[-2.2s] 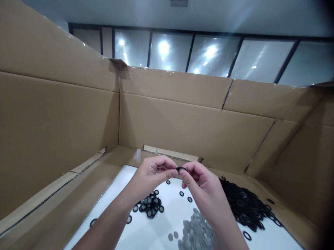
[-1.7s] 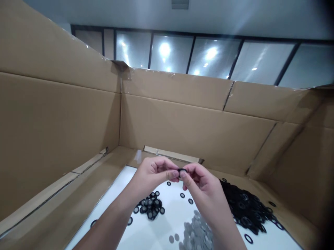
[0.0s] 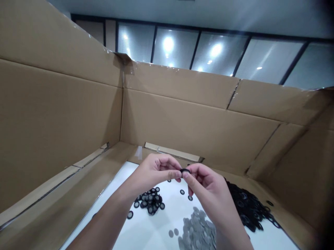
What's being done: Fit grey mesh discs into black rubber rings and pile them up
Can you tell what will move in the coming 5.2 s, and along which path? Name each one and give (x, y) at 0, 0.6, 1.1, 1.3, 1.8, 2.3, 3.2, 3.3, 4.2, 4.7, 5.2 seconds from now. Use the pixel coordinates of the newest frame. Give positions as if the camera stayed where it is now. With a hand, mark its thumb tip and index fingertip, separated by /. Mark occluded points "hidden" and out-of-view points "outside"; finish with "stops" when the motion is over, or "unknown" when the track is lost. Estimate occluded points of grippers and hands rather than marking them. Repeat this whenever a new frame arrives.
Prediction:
black rubber ring with grey mesh disc: (185, 172) (185, 167) (188, 171) (187, 176) (188, 170) (190, 169) (188, 166) (189, 167) (190, 169) (195, 172) (193, 174)
left hand: (186, 173)/(182, 174) (181, 163)/(181, 167) (184, 169)/(184, 171) (184, 176)/(184, 179) (186, 171)/(183, 171) (186, 168)/(185, 169) (184, 162)/(184, 166) (183, 162)/(183, 165) (188, 171)/(186, 170) (189, 168)/(190, 170) (188, 176)/(188, 180)
right hand: (184, 171)/(184, 179) (184, 167)/(183, 169) (188, 172)/(186, 175) (186, 176)/(186, 183) (189, 170)/(187, 175) (190, 171)/(190, 178) (188, 167)/(186, 172) (188, 168)/(187, 174) (189, 168)/(188, 175) (193, 173)/(198, 185) (193, 174)/(192, 180)

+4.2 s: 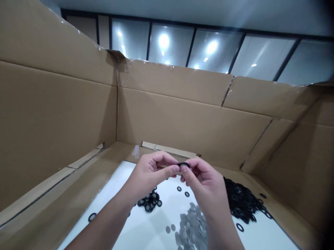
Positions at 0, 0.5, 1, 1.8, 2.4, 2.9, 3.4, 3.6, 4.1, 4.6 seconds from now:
black rubber ring with grey mesh disc: (183, 166) (187, 169) (186, 171) (186, 177) (183, 172) (184, 170) (188, 171) (185, 171) (184, 172) (183, 172)
left hand: (181, 168)/(179, 167) (181, 165)/(183, 166) (181, 173)/(182, 177) (178, 178)/(176, 181) (180, 171)/(180, 174) (179, 168)/(178, 171) (181, 171)/(181, 172) (181, 167)/(178, 171) (180, 171)/(179, 174) (178, 169)/(177, 174)
right hand: (182, 165)/(182, 172) (186, 169)/(191, 181) (186, 171)/(185, 176) (183, 176)/(192, 187) (181, 173)/(186, 182) (182, 171)/(190, 183) (186, 171)/(191, 183) (183, 172)/(186, 180) (183, 170)/(185, 179) (182, 173)/(188, 182)

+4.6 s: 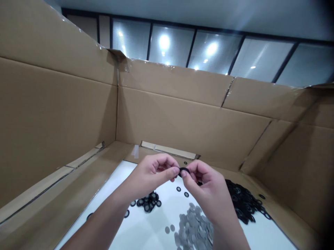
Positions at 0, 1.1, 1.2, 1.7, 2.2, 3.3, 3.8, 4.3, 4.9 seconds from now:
black rubber ring with grey mesh disc: (184, 172) (184, 170) (183, 171) (182, 174) (183, 177) (179, 171) (183, 170) (178, 167) (175, 166)
left hand: (179, 169)/(178, 174) (180, 177)/(180, 172) (179, 176)/(180, 172) (173, 173)/(180, 173) (173, 175)/(183, 176) (176, 170)/(174, 173) (178, 168)/(176, 170) (178, 166)/(176, 170) (177, 165)/(168, 169)
right hand: (183, 172)/(189, 182) (187, 169)/(185, 172) (186, 171)/(185, 171) (188, 173)/(183, 175) (192, 176)/(181, 179) (179, 172)/(182, 179) (181, 170)/(183, 179) (179, 173)/(176, 162) (174, 172)/(172, 163)

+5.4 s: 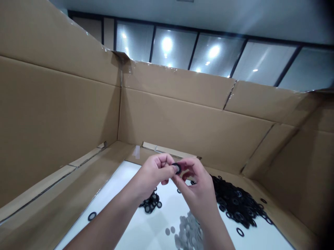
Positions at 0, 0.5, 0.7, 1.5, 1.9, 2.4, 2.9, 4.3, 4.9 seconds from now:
black rubber ring with grey mesh disc: (176, 168) (181, 167) (181, 165) (182, 166) (183, 168) (180, 169) (177, 171) (173, 166) (174, 165)
left hand: (179, 166)/(171, 170) (182, 172)/(180, 171) (181, 170)/(179, 168) (174, 167)/(180, 166) (177, 171)/(184, 173) (173, 169)/(182, 169) (175, 170)/(180, 173) (177, 167)/(175, 170) (177, 164)/(175, 168)
right hand: (175, 173)/(177, 168) (185, 166)/(182, 165) (187, 165)/(185, 163) (193, 170)/(188, 169) (191, 169)/(187, 168) (190, 170)/(185, 169) (189, 170)/(184, 172) (176, 170)/(176, 164) (178, 169)/(173, 162)

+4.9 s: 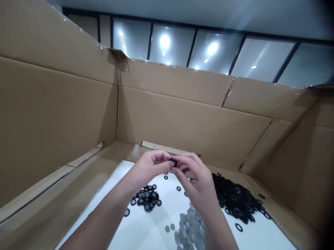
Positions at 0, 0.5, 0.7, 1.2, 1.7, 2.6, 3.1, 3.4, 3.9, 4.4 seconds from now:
right hand: (176, 167)/(171, 160) (180, 164)/(180, 163) (180, 165)/(181, 164) (181, 165)/(175, 155) (176, 168)/(175, 163) (173, 169)/(171, 161) (173, 167)/(176, 160) (175, 166)/(178, 162) (174, 165)/(176, 162) (173, 166)/(175, 160)

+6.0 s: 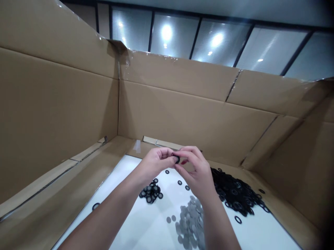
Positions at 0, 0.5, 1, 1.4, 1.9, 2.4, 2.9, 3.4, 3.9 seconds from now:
right hand: (177, 162)/(174, 155) (176, 161)/(177, 156) (175, 160)/(180, 156) (181, 156)/(180, 150) (188, 159)/(187, 159) (185, 159)/(185, 160) (177, 162)/(175, 150) (177, 164)/(174, 156) (175, 162)/(176, 156)

